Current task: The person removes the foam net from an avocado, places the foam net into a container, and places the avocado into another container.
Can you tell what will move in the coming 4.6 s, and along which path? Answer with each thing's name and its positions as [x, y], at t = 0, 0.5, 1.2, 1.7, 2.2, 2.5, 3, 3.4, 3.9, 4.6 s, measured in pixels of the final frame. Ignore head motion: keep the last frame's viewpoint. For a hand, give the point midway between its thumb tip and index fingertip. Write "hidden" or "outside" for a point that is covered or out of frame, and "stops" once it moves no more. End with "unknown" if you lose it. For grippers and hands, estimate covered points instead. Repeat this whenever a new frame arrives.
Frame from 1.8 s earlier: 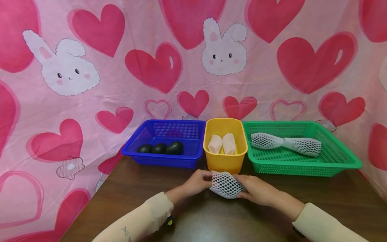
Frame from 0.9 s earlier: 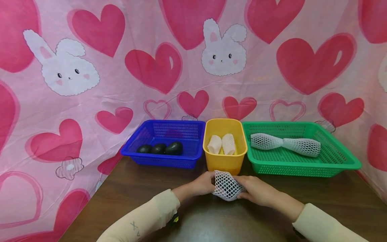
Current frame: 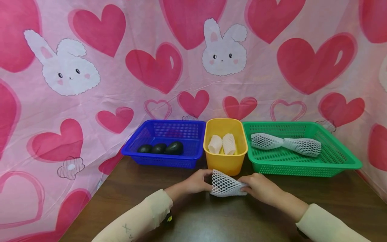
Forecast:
white foam net: [227, 185] [229, 187] [229, 187] [238, 181] [240, 159] [237, 137] [230, 127] [227, 129] [225, 135] [226, 140]
dark green avocado: [221, 184] [219, 183] [215, 181] [208, 179] [207, 179] stops
left hand: [216, 184] [215, 185] [214, 184] [207, 180] [204, 180] stops
right hand: [240, 191] [239, 190] [239, 192] [249, 185] [252, 164] [247, 144] [237, 133] [233, 135] [230, 139] [229, 145]

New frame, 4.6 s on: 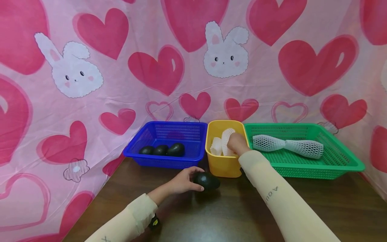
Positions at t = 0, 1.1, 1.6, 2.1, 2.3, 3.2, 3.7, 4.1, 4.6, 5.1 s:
dark green avocado: [206, 181] [206, 181] [203, 178] [198, 172] [196, 168] [182, 144] [178, 141] [176, 140] [184, 142] [189, 144]
left hand: [204, 182] [204, 181] [200, 178] [195, 172] [193, 168] [178, 147] [174, 143] [174, 142] [181, 144] [187, 146]
right hand: [231, 146] [231, 139] [230, 137] [231, 133] [232, 128] [214, 145] [200, 160] [197, 166] [197, 162] [198, 161]

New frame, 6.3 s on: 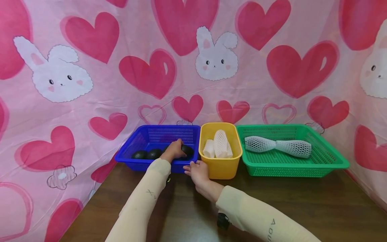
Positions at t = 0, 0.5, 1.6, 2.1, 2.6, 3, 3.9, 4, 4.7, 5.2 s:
left hand: [184, 152] [183, 149] [182, 143] [183, 144] [187, 145] [202, 151] [243, 172] [246, 172] [253, 168] [254, 166]
right hand: [191, 163] [192, 163] [193, 168] [203, 162] [222, 148] [237, 140] [259, 136] [259, 137] [259, 139] [259, 141]

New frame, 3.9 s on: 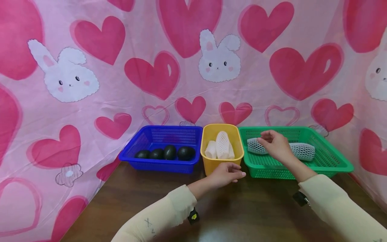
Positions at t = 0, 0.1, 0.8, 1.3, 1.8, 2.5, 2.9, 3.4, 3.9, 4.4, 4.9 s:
left hand: [245, 173] [247, 173] [254, 169] [256, 167] [255, 167] [256, 168] [256, 168] [256, 168] [256, 168] [256, 167] [257, 171]
right hand: [261, 137] [261, 138] [261, 141] [261, 143] [261, 143] [259, 147] [259, 148] [260, 150] [259, 149] [260, 144] [264, 142]

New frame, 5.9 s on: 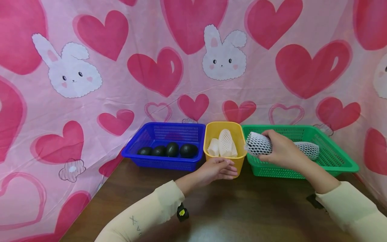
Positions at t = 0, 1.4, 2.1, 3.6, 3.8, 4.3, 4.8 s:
white foam net: [260, 145] [230, 181] [223, 191] [226, 192] stops
dark green avocado: [260, 145] [230, 181] [223, 191] stops
left hand: [234, 165] [210, 175] [209, 187] [214, 191] [214, 191] [216, 191] [220, 193]
right hand: [262, 148] [230, 185] [223, 194] [231, 195] stops

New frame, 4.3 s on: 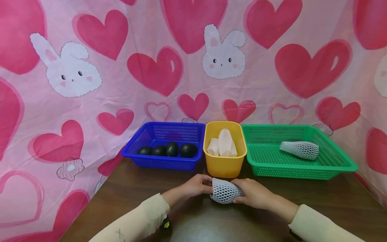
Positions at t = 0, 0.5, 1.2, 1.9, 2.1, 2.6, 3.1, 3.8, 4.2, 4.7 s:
white foam net: [226, 192] [227, 191] [227, 191] [232, 191] [235, 190] [241, 185] [241, 174] [236, 140] [229, 130] [224, 130]
dark green avocado: [225, 192] [225, 191] [224, 191] [219, 189] [217, 188] [213, 185] [209, 183] [207, 183] stops
left hand: [216, 190] [220, 192] [219, 193] [216, 188] [214, 188] [209, 184] [206, 183] [203, 183] stops
right hand: [231, 196] [231, 195] [233, 197] [240, 196] [243, 195] [250, 190] [249, 179] [242, 146] [235, 135] [227, 134]

